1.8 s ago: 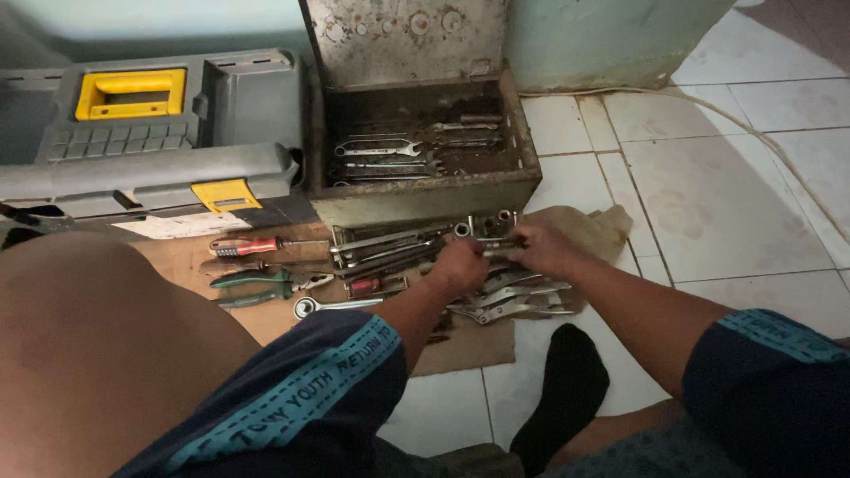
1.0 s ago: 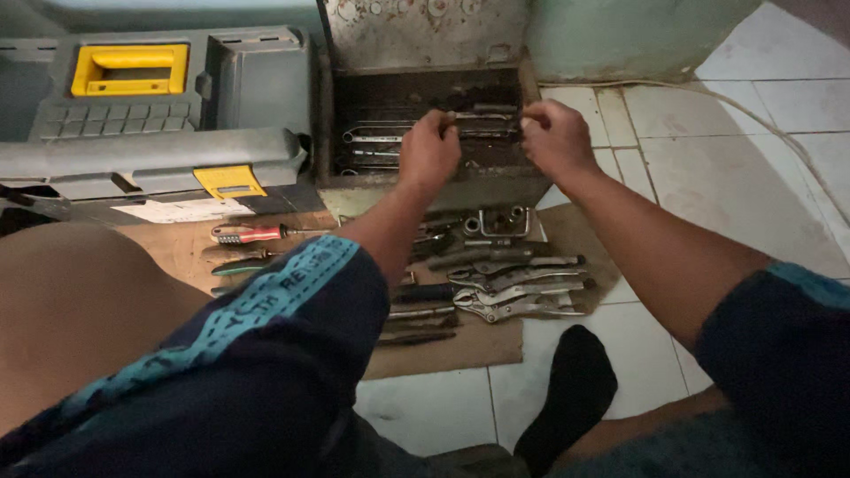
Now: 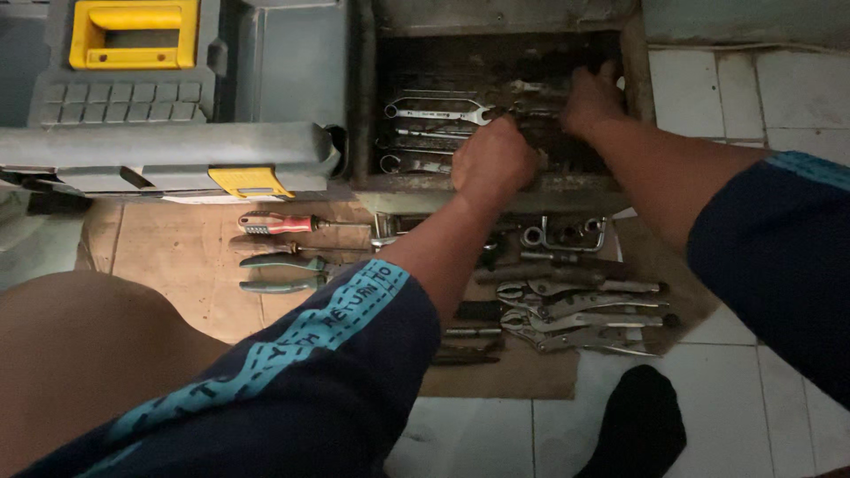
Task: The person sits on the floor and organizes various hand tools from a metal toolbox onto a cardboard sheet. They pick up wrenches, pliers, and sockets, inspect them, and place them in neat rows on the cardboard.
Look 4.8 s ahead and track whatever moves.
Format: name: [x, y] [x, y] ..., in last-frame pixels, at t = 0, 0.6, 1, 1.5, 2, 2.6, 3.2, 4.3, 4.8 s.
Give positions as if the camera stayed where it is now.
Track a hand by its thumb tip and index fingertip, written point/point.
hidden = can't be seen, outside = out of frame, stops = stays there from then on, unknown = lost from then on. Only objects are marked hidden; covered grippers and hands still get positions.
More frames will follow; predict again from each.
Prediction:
dark tubular socket wrench: [558, 89] [539, 110] [552, 165] [521, 264] [517, 271] [521, 279] [525, 288] stops
left hand: [529, 149]/[512, 138] [521, 124]/[500, 117] [532, 173]/[520, 169] [502, 268]/[492, 261] [486, 269]/[479, 270] [525, 236]/[513, 230] [508, 133]/[501, 125] [497, 140]/[486, 135] [495, 138]/[483, 124]
right hand: [568, 118]/[581, 86] [556, 141]/[562, 116] [570, 206]/[575, 175] [546, 292]/[546, 272] [545, 292]/[541, 274] [547, 263]/[543, 245] [570, 143]/[577, 120] [563, 89]/[558, 65] [561, 98]/[549, 80]

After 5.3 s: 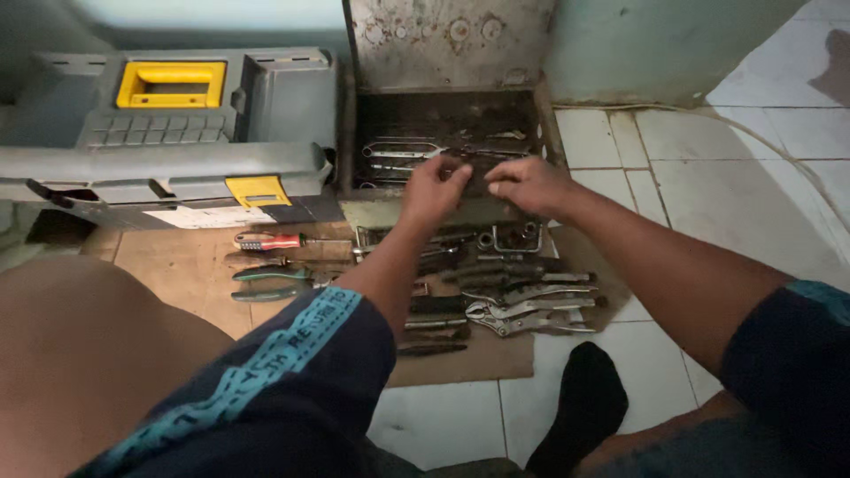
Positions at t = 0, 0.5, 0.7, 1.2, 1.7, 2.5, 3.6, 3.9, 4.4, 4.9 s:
dark flat wrench: [478, 177] [457, 276] [453, 278] [422, 254] [458, 279] [508, 287] stops
left hand: [467, 169]/[457, 167] [427, 259]/[426, 258] [418, 266]/[418, 270] [387, 257]/[390, 257] [422, 265]/[422, 270] [483, 292]/[467, 305] [470, 155]/[459, 150] [469, 160]/[457, 159] [472, 166]/[462, 164] [467, 158]/[455, 145]
right hand: [491, 190]/[487, 183] [491, 275]/[486, 264] [483, 268]/[480, 261] [459, 253]/[454, 252] [485, 260]/[485, 258] [546, 288]/[546, 289] [533, 144]/[533, 139] [504, 141]/[504, 131] [508, 151]/[501, 144] [503, 148]/[499, 142]

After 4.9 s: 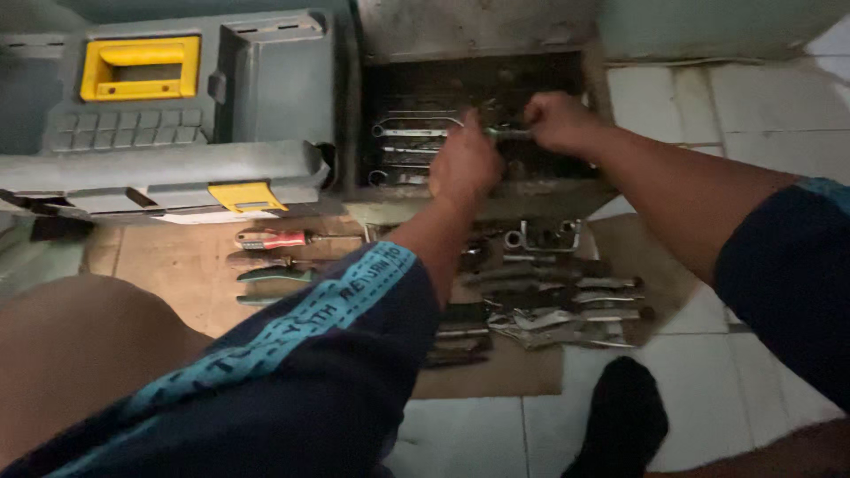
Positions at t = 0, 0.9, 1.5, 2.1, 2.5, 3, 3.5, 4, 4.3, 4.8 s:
shiny open-end wrench: [511, 133] [537, 247] [530, 287] [529, 292] [528, 297] stops
left hand: [489, 149]/[475, 130] [492, 230]/[495, 223] [488, 285]/[484, 284] [488, 288]/[475, 278] [489, 294]/[473, 279] [533, 208]/[520, 204] [491, 152]/[480, 145] [490, 152]/[482, 143] [486, 162]/[478, 158] [484, 163]/[478, 154]
right hand: [532, 129]/[527, 122] [578, 241]/[566, 236] [573, 273]/[571, 265] [567, 282]/[563, 276] [568, 283]/[565, 279] [558, 212]/[556, 218] [540, 141]/[537, 131] [525, 139]/[526, 107] [544, 130]/[525, 108] [538, 154]/[550, 146]

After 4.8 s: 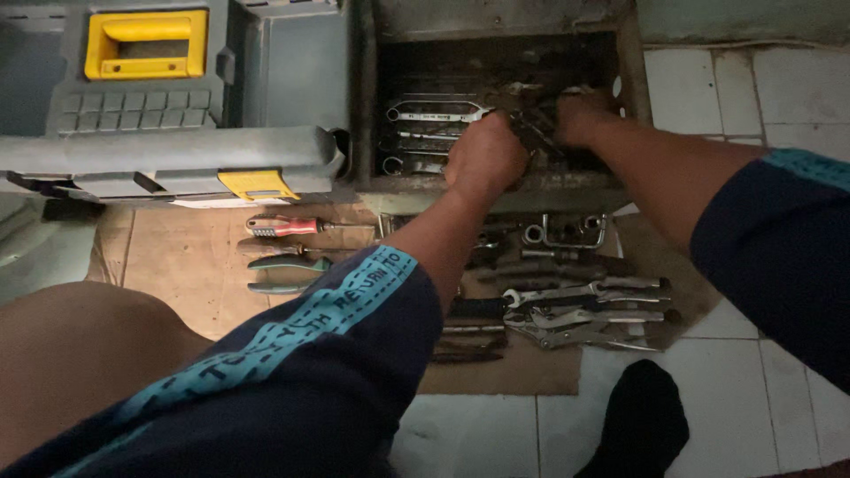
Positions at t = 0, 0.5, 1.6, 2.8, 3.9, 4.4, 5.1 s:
dark rusty wrench: [560, 117] [540, 123] [541, 267] [544, 288] stops
dark steel wrench: hidden hidden hidden hidden [542, 120] [539, 125] [541, 142]
left hand: [510, 148]/[503, 137] [515, 139]/[506, 132] [502, 241]/[500, 247] [502, 261]/[493, 251] [528, 146]/[513, 143] [522, 148]/[514, 136] [515, 125]/[501, 113]
right hand: [564, 136]/[578, 129] [555, 120]/[566, 121] [583, 244]/[584, 245] [597, 259]/[589, 267] [551, 140]/[552, 129] [537, 142]/[551, 126] [560, 150]/[559, 150]

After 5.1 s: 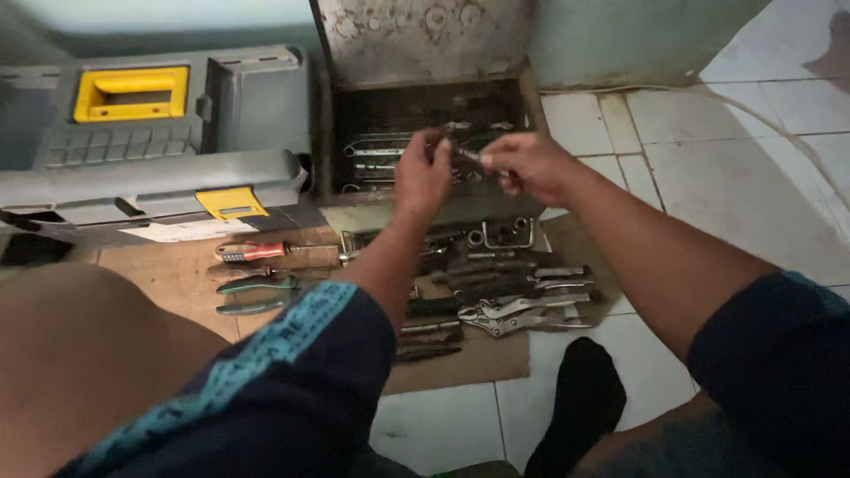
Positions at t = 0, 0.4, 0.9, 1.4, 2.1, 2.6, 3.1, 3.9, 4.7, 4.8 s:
dark steel wrench: [467, 155] [486, 241] [486, 268] [490, 271] [491, 271] [491, 271] [491, 271] [491, 271] hidden hidden
small dark wrench: hidden hidden hidden hidden hidden [474, 155] [468, 149] [482, 206] [487, 260] [487, 261]
left hand: [446, 144]/[434, 137] [449, 233]/[449, 238] [457, 277]/[447, 275] [460, 260]/[447, 260] [443, 143]/[427, 133] [440, 163]/[433, 159] [441, 159]/[431, 155] [458, 209]/[443, 196] [463, 281]/[456, 265] [461, 283]/[456, 267]
right hand: [484, 161]/[484, 162] [516, 229]/[518, 227] [522, 265]/[522, 256] [521, 263]/[531, 254] [492, 143]/[494, 133] [495, 166]/[498, 161] [488, 155]/[487, 147] [512, 197]/[511, 194] [514, 268]/[512, 257] [513, 268]/[511, 257]

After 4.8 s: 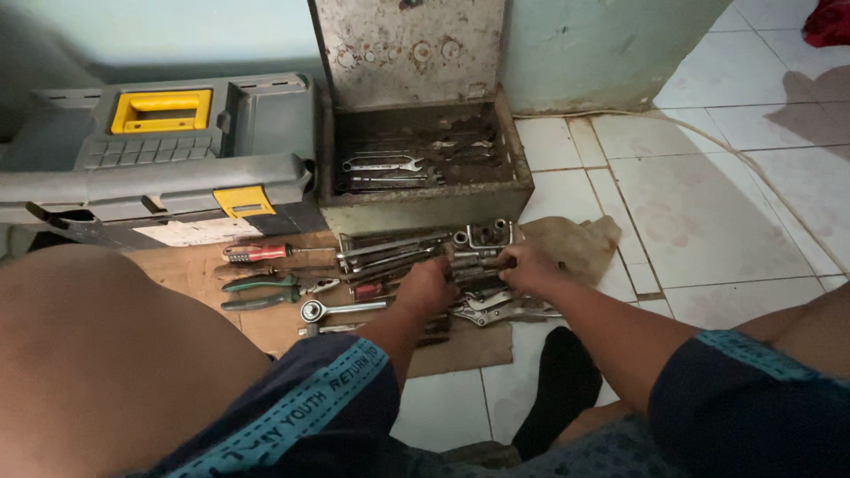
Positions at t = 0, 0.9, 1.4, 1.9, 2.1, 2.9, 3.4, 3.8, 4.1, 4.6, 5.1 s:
thin dark wrench: hidden hidden hidden [453, 163] [454, 161] [464, 187] [470, 254] [470, 262] [477, 260] stops
left hand: [454, 288]/[449, 274] [446, 164]/[438, 162] [433, 170]/[421, 172] [428, 174]/[424, 173] [429, 173]/[424, 171] [435, 180]/[430, 181] [442, 258]/[442, 251] [432, 270]/[437, 258] [444, 244]/[443, 241] [448, 152]/[444, 149] [443, 168]/[433, 170]
right hand: [502, 275]/[500, 265] [488, 179]/[488, 174] [472, 166]/[475, 159] [484, 175]/[487, 168] [472, 179]/[474, 166] [491, 196]/[490, 196] [498, 251]/[498, 244] [503, 258]/[501, 253] [506, 239]/[508, 237] [483, 160]/[484, 153] [472, 159]/[472, 146]

